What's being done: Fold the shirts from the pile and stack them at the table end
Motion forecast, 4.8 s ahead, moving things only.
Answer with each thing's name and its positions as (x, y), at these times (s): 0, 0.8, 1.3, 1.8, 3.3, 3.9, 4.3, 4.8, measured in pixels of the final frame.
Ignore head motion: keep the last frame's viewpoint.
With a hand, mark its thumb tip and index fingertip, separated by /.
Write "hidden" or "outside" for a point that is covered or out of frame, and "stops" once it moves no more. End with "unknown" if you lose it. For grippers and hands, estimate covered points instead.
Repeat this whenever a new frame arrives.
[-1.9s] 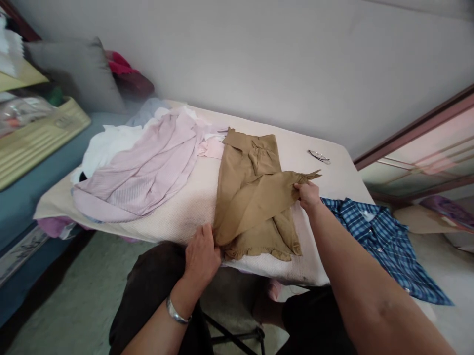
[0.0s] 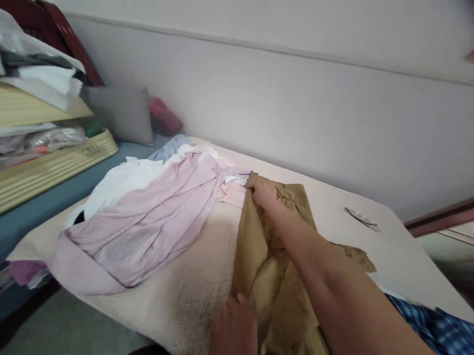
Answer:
brown ruffled blouse: (276, 266) (274, 256) (273, 255) (274, 256) (269, 257) (272, 252) (274, 251) (291, 280)
left hand: (238, 325)/(241, 308) (230, 299)/(234, 301) (220, 304)/(225, 301) (219, 302)/(224, 299) (223, 303)/(225, 303) (255, 316)/(244, 286) (257, 319)/(245, 285) (250, 297)/(249, 282)

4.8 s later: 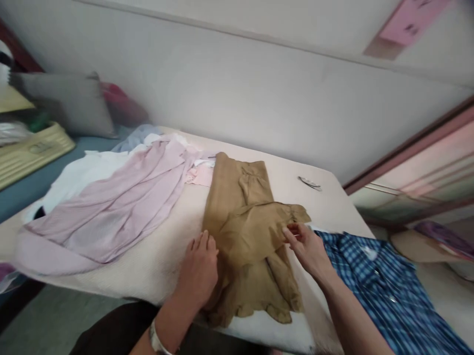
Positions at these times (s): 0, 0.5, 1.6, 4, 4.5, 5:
left hand: (213, 249)/(215, 240) (216, 253)/(220, 258) (213, 268)/(214, 262) unknown
right hand: (283, 231)/(283, 230) (293, 220)/(297, 224) (236, 173)/(240, 169) (243, 270)/(246, 270) (243, 269)/(246, 270) (272, 245)/(273, 250)

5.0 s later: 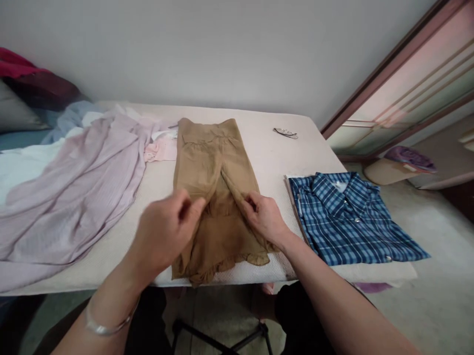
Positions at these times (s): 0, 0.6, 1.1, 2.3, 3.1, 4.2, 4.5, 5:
brown ruffled blouse: (216, 192) (216, 192) (218, 192) (216, 193) hidden (214, 176) (211, 174) (209, 180)
left hand: (200, 218)/(190, 220) (186, 237)/(187, 238) (203, 227)/(199, 227) (141, 192)/(144, 200) (140, 195)/(143, 200) (170, 215)/(177, 201) (186, 175)/(185, 166) (192, 174)/(185, 166)
right hand: (242, 204)/(245, 208) (255, 216)/(252, 216) (242, 217)/(248, 216) (235, 209)/(241, 216) unknown

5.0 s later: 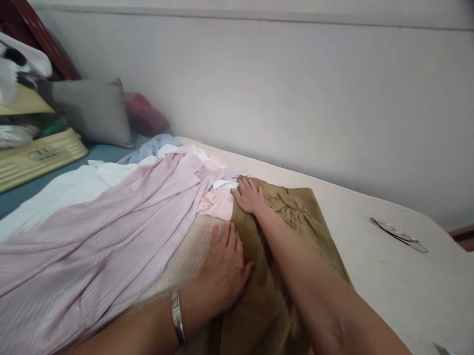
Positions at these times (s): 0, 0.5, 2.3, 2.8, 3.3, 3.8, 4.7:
brown ruffled blouse: (270, 271) (284, 262) (295, 308) (293, 318) (287, 324) (288, 292) (286, 283)
left hand: (250, 255)/(241, 233) (274, 241)/(274, 222) (250, 202)/(265, 213) unknown
right hand: (232, 187)/(238, 179) (254, 177)/(255, 179) (298, 236)/(309, 236) (367, 294)/(351, 290) (332, 313)/(314, 278) (330, 192)/(332, 188) (288, 189)/(289, 185)

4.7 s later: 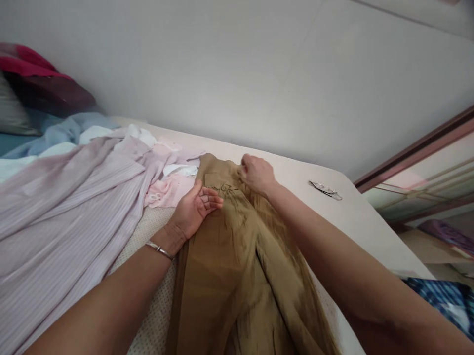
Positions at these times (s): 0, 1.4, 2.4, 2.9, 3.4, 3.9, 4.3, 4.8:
brown ruffled blouse: (244, 256) (232, 255) (240, 277) (270, 322) (264, 327) (263, 325) (281, 354) (271, 335)
left hand: (202, 182)/(214, 194) (219, 211)/(215, 199) (220, 211)/(212, 199) outside outside outside unknown
right hand: (242, 169)/(243, 164) (193, 168)/(199, 159) (336, 329)/(312, 273) outside outside outside outside outside

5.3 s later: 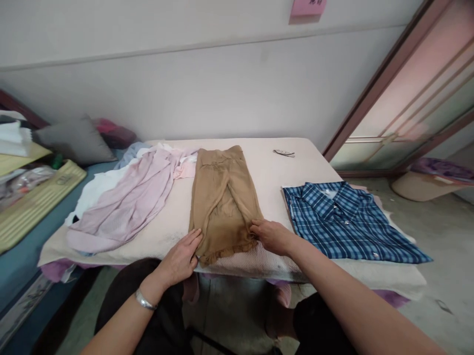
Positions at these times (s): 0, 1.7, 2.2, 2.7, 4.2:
left hand: (190, 258)/(204, 237) (235, 169)/(231, 163) (237, 159)/(232, 156) unknown
right hand: (262, 235)/(253, 237) (256, 236)/(250, 227) (252, 238)/(245, 231) (246, 241)/(242, 233) (227, 230)/(234, 208)

